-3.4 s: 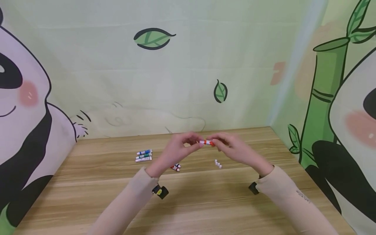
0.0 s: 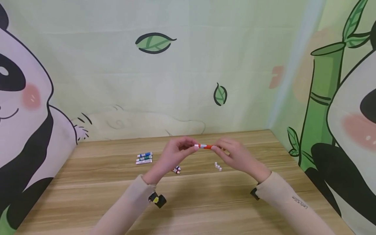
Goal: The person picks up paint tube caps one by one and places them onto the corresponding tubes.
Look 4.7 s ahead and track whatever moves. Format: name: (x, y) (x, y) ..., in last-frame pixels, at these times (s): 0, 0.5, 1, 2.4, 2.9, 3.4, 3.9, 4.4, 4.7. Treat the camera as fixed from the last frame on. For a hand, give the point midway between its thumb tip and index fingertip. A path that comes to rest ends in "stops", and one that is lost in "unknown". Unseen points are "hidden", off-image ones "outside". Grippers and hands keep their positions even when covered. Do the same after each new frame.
orange paint tube: (205, 146) (202, 144) (203, 145) (195, 153) (188, 159) (173, 160) (154, 157) (146, 162) (146, 164)
left hand: (196, 145) (192, 142) (193, 143) (187, 151) (182, 158) (166, 160) (150, 157) (143, 160) (142, 162)
right hand: (207, 148) (204, 145) (205, 146) (198, 153) (193, 158) (191, 156) (203, 151) (208, 150) (211, 150)

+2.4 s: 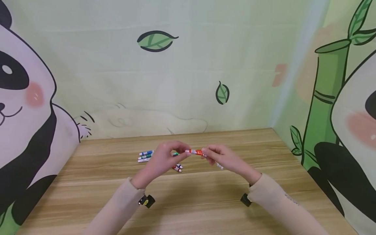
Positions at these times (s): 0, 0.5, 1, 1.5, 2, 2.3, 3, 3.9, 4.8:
orange paint tube: (196, 152) (190, 158) (175, 158) (156, 155) (148, 160) (148, 162) stops
left hand: (189, 150) (183, 157) (168, 158) (152, 156) (145, 158) (144, 160) stops
right hand: (200, 152) (194, 156) (192, 155) (204, 150) (210, 149) (212, 148) (213, 149) (213, 150) (216, 151)

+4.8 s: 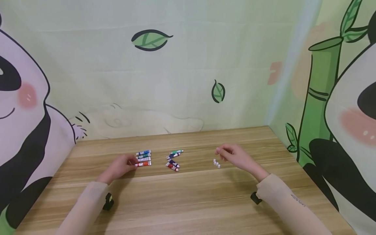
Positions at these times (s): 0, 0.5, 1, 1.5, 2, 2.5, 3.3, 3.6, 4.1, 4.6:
purple paint tube: (174, 164) (174, 164) (174, 164) (174, 164) (174, 164) (175, 165) (173, 163) (173, 158) (168, 146) (175, 141)
small white cap: (214, 163) (214, 163) (214, 163) (214, 163) (214, 163) (214, 163) (213, 161) (214, 157) (212, 144) (204, 139)
left hand: (140, 162) (137, 156) (148, 150) (167, 148) (175, 156) (174, 158) (174, 160) (173, 157) (170, 145) (176, 141)
right hand: (212, 149) (213, 149) (214, 148) (212, 146) (207, 154) (208, 158) (209, 158) (209, 154) (208, 142) (200, 138)

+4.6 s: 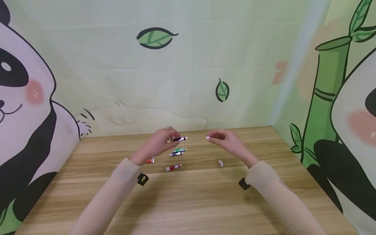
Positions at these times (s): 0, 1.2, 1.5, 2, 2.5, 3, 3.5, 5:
purple paint tube: (179, 139) (190, 138) (191, 138) (193, 140) stops
left hand: (179, 139) (190, 139) (190, 139) (192, 140) (193, 141) (192, 140) (192, 140) (193, 143)

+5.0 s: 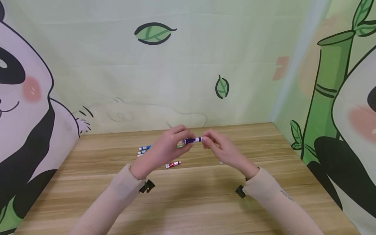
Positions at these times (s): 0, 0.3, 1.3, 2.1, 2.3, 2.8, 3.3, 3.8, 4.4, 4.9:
purple paint tube: (192, 140) (190, 142) (184, 148) (166, 146) (159, 146) (149, 148) (147, 156) (143, 162) stops
small white cap: (203, 139) (201, 141) (197, 144) (177, 144) (170, 144) (158, 146) (155, 156) (152, 162) stops
left hand: (192, 141) (190, 142) (184, 149) (165, 146) (158, 146) (148, 148) (147, 155) (145, 160) stops
right hand: (199, 139) (199, 142) (195, 143) (196, 144) (200, 143) (206, 143) (209, 142) stops

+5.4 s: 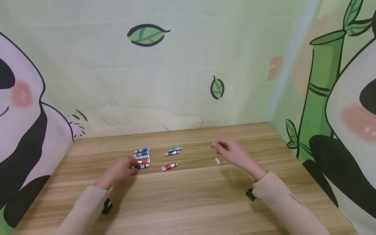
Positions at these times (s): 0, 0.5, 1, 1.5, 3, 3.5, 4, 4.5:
left hand: (141, 165) (141, 160) (155, 158) (168, 161) (168, 165) stops
right hand: (208, 144) (209, 143) (209, 145) (209, 146) (210, 152) (211, 157) stops

